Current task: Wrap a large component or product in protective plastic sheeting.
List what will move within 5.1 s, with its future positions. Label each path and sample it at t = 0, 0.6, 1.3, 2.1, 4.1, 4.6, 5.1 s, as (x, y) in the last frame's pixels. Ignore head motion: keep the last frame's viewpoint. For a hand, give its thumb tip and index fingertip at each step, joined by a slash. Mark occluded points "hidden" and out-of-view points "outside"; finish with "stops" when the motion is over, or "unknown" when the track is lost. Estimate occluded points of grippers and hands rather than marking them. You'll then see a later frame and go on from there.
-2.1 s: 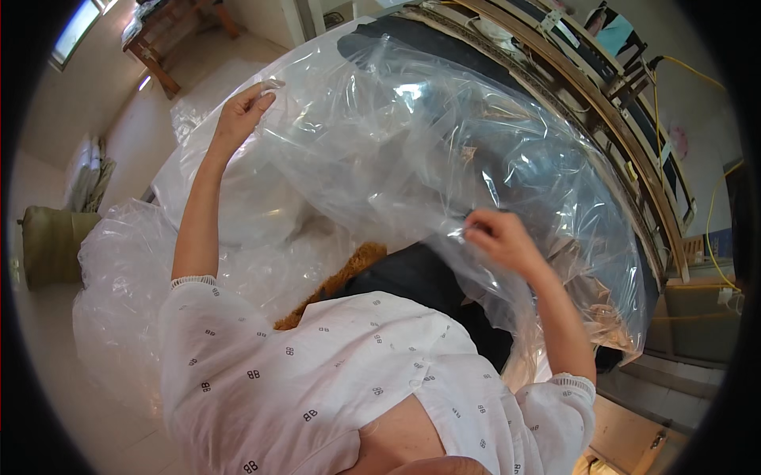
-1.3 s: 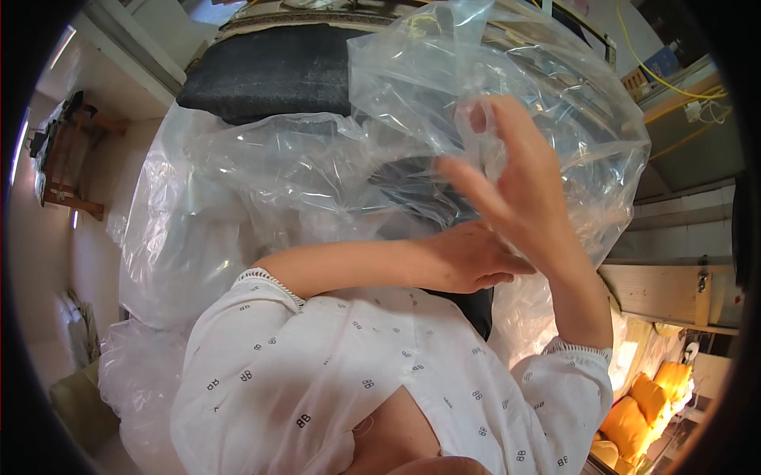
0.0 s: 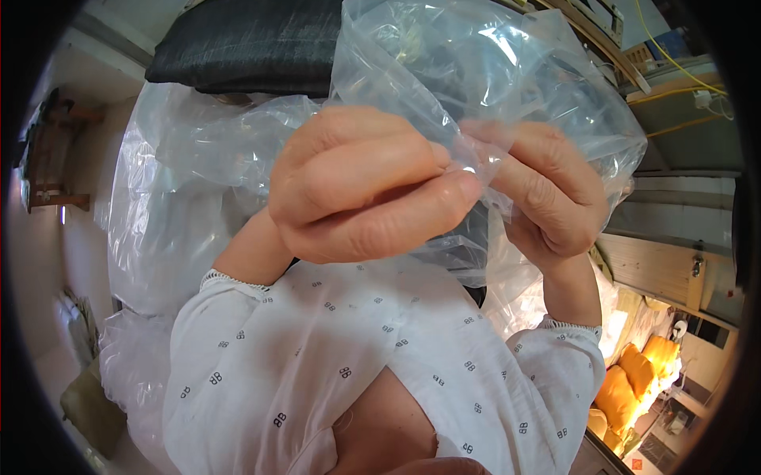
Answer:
large clear plastic sheet: (464, 131) (465, 135) (463, 148) (424, 118) (446, 121) (421, 134) (395, 136)
left hand: (440, 173)/(461, 192) (436, 156)/(433, 117) (438, 81)/(454, 66) (421, 11)/(415, 7) (523, 1)/outside outside unknown
right hand: (499, 176)/(480, 151) (482, 174)/(479, 152) (484, 176)/(487, 171) outside (523, 40)/(528, 42) (581, 111)/(576, 108) (499, 298)/(496, 293)

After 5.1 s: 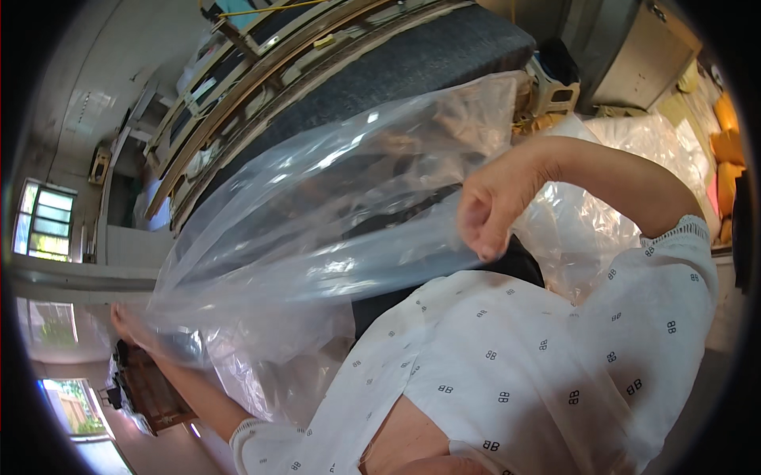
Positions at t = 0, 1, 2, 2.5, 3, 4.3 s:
large clear plastic sheet: (339, 214) (475, 168) (356, 191) (378, 179) (306, 211) (437, 177)
left hand: (120, 299)/(114, 296) (180, 247)/(178, 253) (181, 225)/(183, 226) (175, 233)/(176, 235) (175, 232)/(177, 234) (171, 250)/(170, 249)

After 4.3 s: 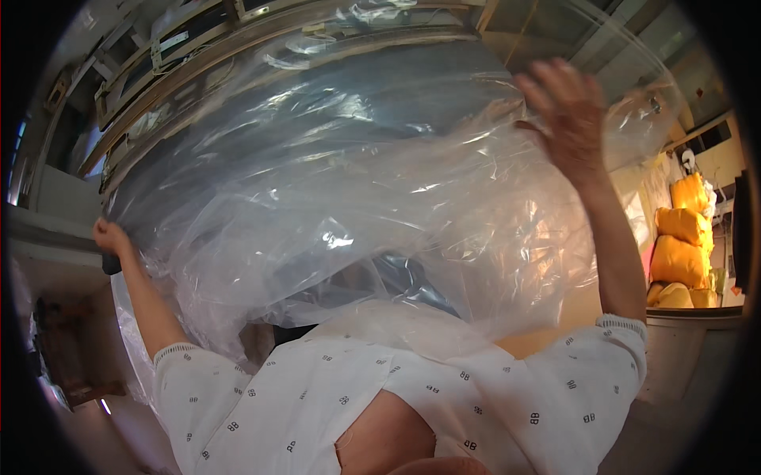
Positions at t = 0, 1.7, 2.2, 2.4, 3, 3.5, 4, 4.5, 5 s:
large clear plastic sheet: (380, 190) (294, 196) (290, 192) (290, 193) (279, 184) (256, 196) (275, 208) (281, 217) (285, 221)
left hand: (100, 220)/(99, 219) (102, 189)/(102, 193) (119, 170)/(120, 168) (116, 172)/(115, 172) (99, 199)/(101, 197) (99, 194)/(107, 192) (108, 205)/(117, 201) (104, 252)/(93, 250) (113, 286)/(101, 283)
right hand: (528, 122)/(526, 79) (506, 27)/(511, 26) (487, 31)/(490, 31) (482, 27)/(493, 29) (494, 18)/(492, 23) (503, 42)/(501, 45) (565, 82)/(566, 86) (565, 71)/(566, 76) (561, 77)/(561, 78)

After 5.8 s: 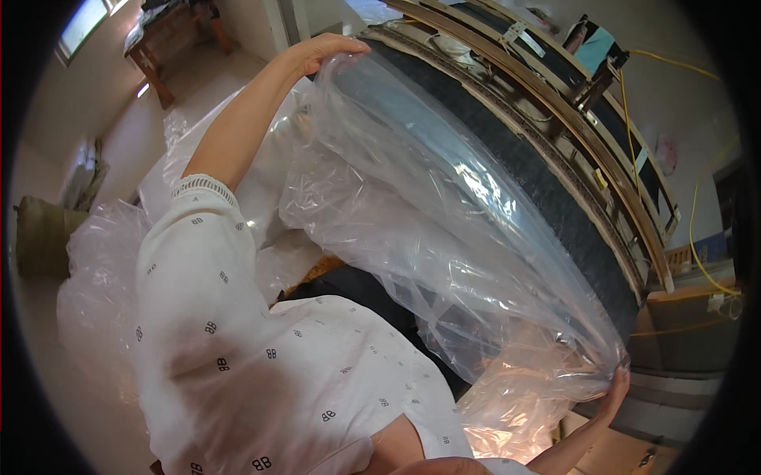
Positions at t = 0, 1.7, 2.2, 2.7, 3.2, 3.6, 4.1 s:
large clear plastic sheet: (446, 226) (462, 224) (502, 267) (427, 274) (472, 353) (511, 298) (488, 263)
left hand: (363, 44)/(365, 47) outside (565, 203)/(565, 201) (245, 17)/(250, 13) (360, 42)/(360, 37) (337, 38)/(334, 31) (369, 43)/(364, 39)
right hand: (621, 367)/(620, 360) (613, 259)/(608, 260) (598, 320)/(594, 325) (508, 377)/(506, 380) outside (660, 349)/(673, 342) (627, 324)/(628, 326)

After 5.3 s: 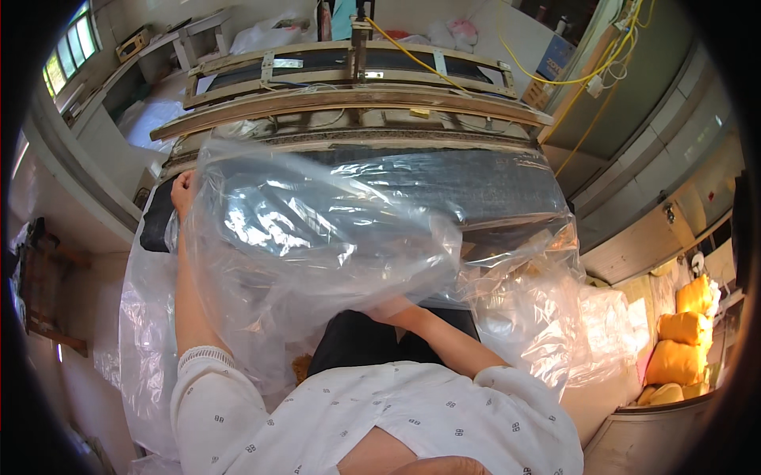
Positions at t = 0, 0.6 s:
large clear plastic sheet: (351, 232) (389, 253)
right hand: (357, 306)/(349, 287) (586, 277)/(581, 272)

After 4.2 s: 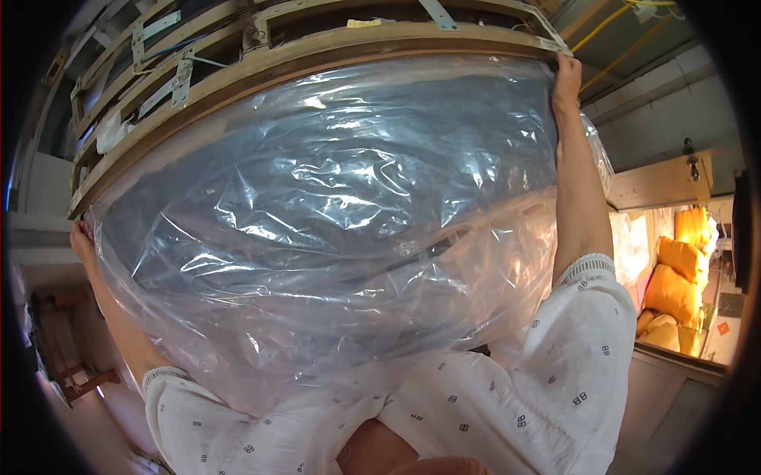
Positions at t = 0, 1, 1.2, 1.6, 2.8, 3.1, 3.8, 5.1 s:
large clear plastic sheet: (339, 226) (400, 235) (413, 243) (355, 298) (385, 251) (331, 280) (360, 332) (335, 303)
left hand: (74, 217)/(81, 220) (487, 96)/(471, 93) (416, 116)/(409, 116) (101, 315)/(100, 309) (86, 296)/(88, 302) (97, 239)/(97, 241) (110, 214)/(110, 212) (78, 324)/(77, 315)
right hand: (560, 53)/(560, 62) (556, 115)/(551, 109) (542, 109)/(545, 99) (487, 207)/(487, 204) (537, 106)/(543, 88) (554, 83)/(555, 88) (675, 302)/(669, 256) (442, 186)/(458, 149)

